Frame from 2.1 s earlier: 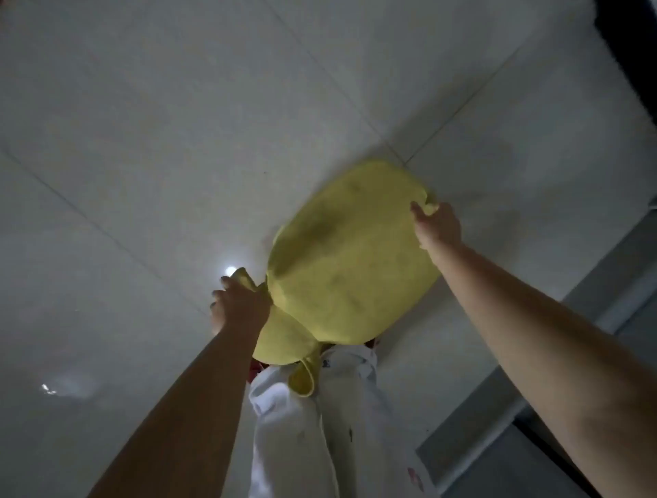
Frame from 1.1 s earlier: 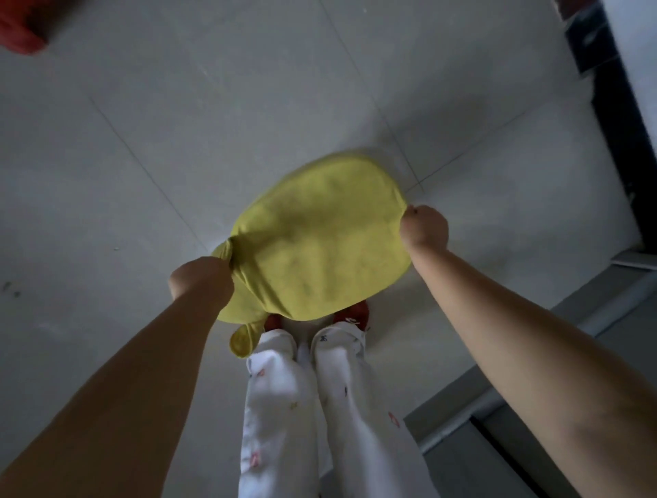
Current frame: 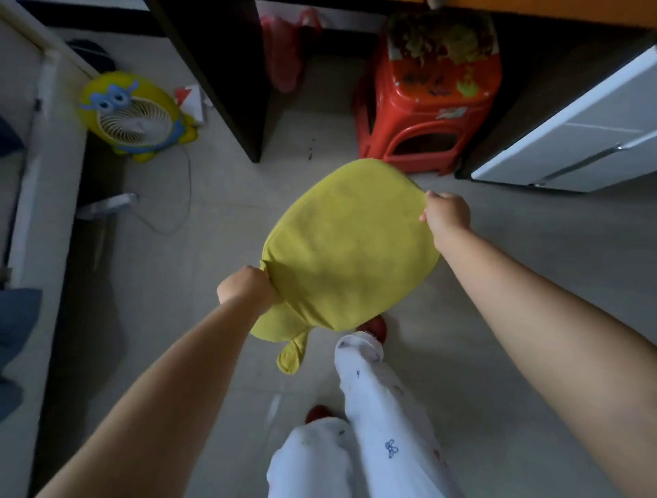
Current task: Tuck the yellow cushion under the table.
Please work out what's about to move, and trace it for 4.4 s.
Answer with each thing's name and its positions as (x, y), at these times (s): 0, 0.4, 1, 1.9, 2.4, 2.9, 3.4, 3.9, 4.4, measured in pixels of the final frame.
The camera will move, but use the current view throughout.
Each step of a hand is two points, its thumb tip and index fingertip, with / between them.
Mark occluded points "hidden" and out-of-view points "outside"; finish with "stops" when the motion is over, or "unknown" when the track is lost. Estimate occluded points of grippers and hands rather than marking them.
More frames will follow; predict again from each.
yellow elephant-shaped cushion stool: (345, 251) (236, 124) (208, 139) (242, 165) (259, 152) (251, 146) (272, 110) (280, 108) (232, 42)
left hand: (261, 282)/(252, 285) (216, 218)/(210, 221) (239, 215)/(235, 218) (265, 163)/(247, 152) (276, 152)/(253, 139) (289, 172)/(284, 164) (292, 123)/(284, 96) (291, 112)/(283, 90) (264, 119)/(268, 108)
right hand: (433, 193)/(419, 209) (386, 144)/(375, 152) (329, 123)/(320, 131) (287, 213)/(291, 185) (319, 179)/(311, 158) (293, 178)/(300, 168) (303, 133)/(315, 119) (306, 122)/(315, 100) (302, 130)/(309, 122)

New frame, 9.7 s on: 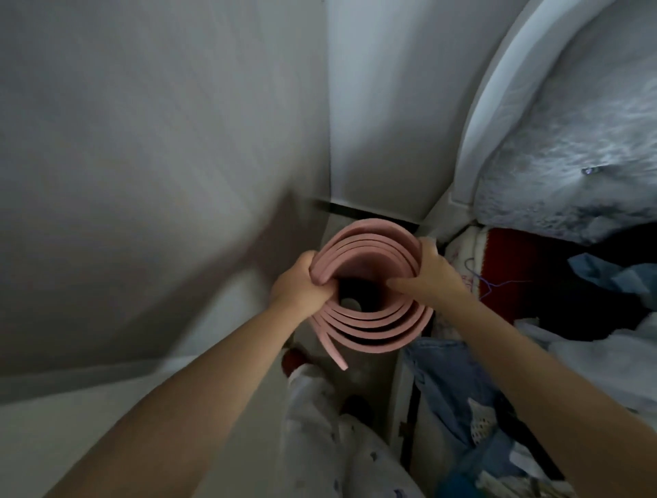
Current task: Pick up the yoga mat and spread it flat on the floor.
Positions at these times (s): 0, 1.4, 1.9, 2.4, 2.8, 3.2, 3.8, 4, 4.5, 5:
pink yoga mat: (368, 286) outside outside outside outside outside outside outside outside outside
left hand: (334, 282)/(326, 255) outside unknown
right hand: (386, 279)/(417, 238) outside outside outside outside outside outside outside outside outside

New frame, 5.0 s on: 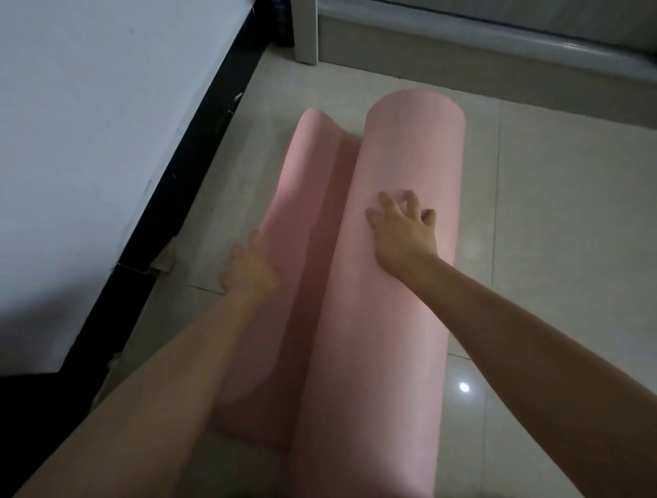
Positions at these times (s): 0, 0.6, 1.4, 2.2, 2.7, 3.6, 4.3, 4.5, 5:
pink yoga mat: (361, 287) (358, 288) (353, 284) (360, 284) (360, 281) (426, 306) (452, 309) (451, 303) (492, 298)
left hand: (269, 272)/(253, 238) (245, 270)/(246, 224) (244, 258)/(244, 245) (252, 264)/(242, 270) (253, 272)/(248, 254) (327, 274)/(327, 257) (389, 302)/(379, 293) (399, 296)/(389, 284) (494, 347)/(473, 318)
right hand: (390, 235)/(368, 212) (344, 247)/(351, 226) (333, 257)/(332, 232) (335, 259)/(341, 235) (341, 255)/(346, 233) (483, 276)/(510, 250) (533, 280)/(521, 256) (529, 295)/(518, 277) (567, 314)/(555, 279)

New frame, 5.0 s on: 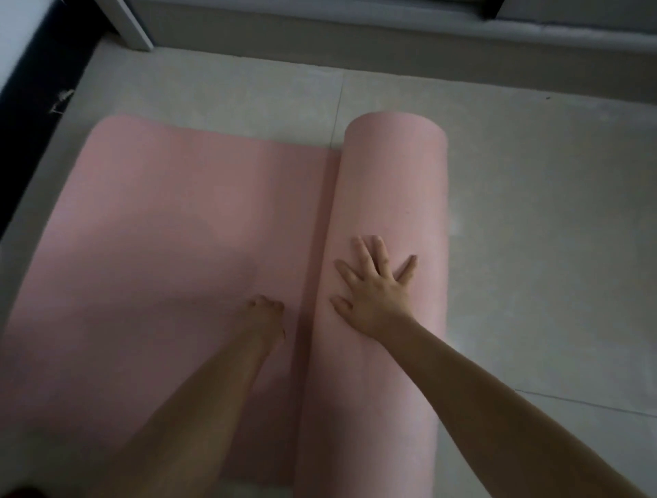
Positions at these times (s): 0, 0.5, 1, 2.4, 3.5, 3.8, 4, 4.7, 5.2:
pink yoga mat: (272, 282) (268, 293) (271, 297) (344, 306) (432, 345) (480, 351) (506, 350) (544, 337) (539, 330)
left hand: (280, 330)/(277, 302) (261, 319)/(258, 299) (313, 297)/(307, 259) (353, 331)/(337, 282) (438, 358)/(435, 319) (510, 354)/(495, 311) (531, 354)/(507, 309) (575, 385)/(542, 316) (561, 362)/(545, 314)
right hand: (329, 294)/(334, 259) (341, 281)/(343, 254) (356, 266)/(359, 242) (482, 343)/(477, 329) (584, 375)/(575, 346) (631, 362)/(644, 327) (633, 358)/outside (644, 362)/outside (648, 364)/outside

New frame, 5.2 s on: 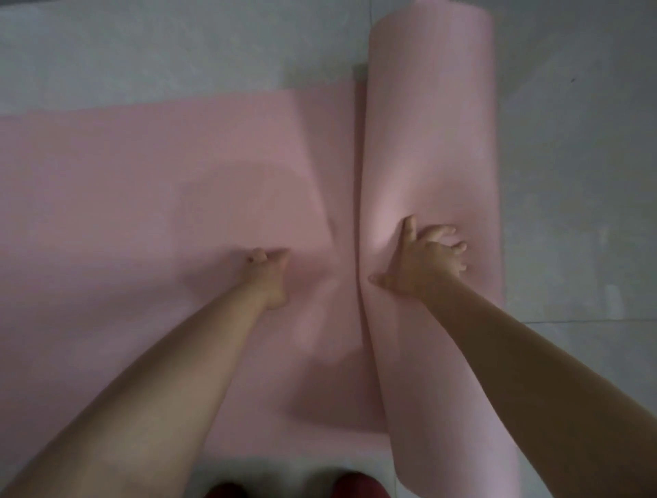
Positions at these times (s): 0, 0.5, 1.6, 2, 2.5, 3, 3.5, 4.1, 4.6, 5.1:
pink yoga mat: (251, 267) (251, 261) (254, 275) (275, 267) (285, 271) (314, 285) (378, 289) (450, 264) (451, 267) (443, 248)
left hand: (286, 293)/(285, 246) (297, 284)/(279, 213) (292, 280)/(279, 218) (297, 272)/(308, 222) (304, 263)/(298, 226) (324, 273)/(338, 237) (432, 289)/(426, 263) (505, 287)/(497, 235) (507, 305)/(497, 242) (481, 302)/(462, 229)
right hand: (366, 277)/(411, 217) (367, 275)/(413, 215) (375, 290)/(383, 264) (419, 303)/(436, 280) (488, 315)/(489, 281) (519, 308)/(515, 277) (569, 308)/(579, 256) (581, 293)/(566, 257) (572, 294)/(549, 277) (563, 290)/(547, 274)

